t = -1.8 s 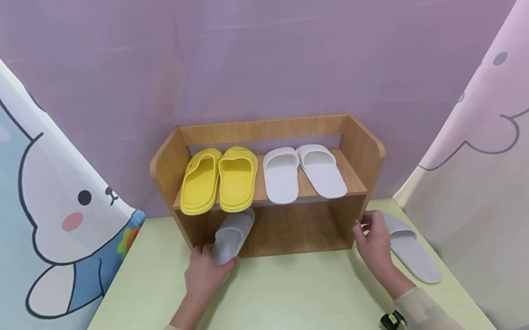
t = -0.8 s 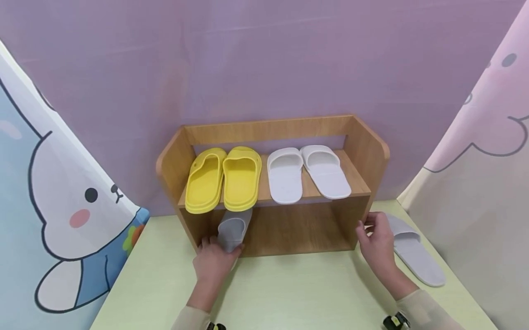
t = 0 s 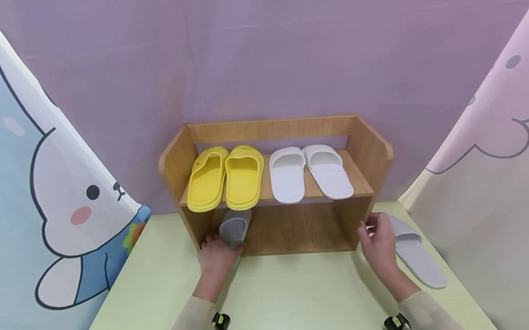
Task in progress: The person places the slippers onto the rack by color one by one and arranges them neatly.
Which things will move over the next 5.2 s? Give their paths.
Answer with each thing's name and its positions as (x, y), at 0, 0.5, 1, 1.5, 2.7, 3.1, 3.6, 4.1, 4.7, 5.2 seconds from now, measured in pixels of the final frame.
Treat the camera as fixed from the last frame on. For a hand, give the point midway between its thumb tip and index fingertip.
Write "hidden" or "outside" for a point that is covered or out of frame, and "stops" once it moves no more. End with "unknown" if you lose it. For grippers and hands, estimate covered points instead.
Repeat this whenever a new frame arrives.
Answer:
gray slipper: (414, 251) (414, 251) (414, 251) (414, 251) (414, 251) (414, 251) (414, 251) (414, 251) (402, 244) (401, 243)
left hand: (228, 243) (230, 250) (229, 252) (230, 252) (190, 234) stops

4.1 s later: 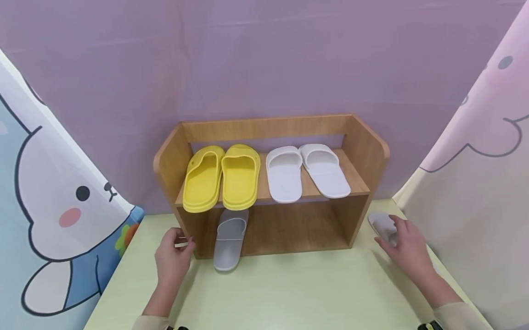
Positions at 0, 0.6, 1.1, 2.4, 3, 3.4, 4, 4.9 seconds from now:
gray slipper: (395, 238) (400, 242) (399, 242) (399, 219) (407, 207) (416, 202) (418, 203) (363, 225)
right hand: (384, 229) (402, 243) (403, 244) (404, 230) (410, 223) (416, 221) (417, 225) (371, 243)

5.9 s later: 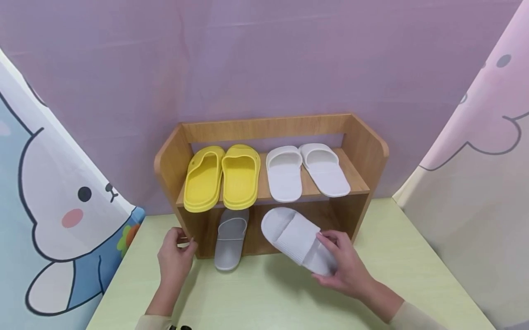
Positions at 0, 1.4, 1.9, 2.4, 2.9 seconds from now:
gray slipper: (298, 241) (278, 229) (271, 226) (267, 226) (267, 231)
right hand: (314, 255) (283, 236) (275, 231) (268, 230) (266, 235)

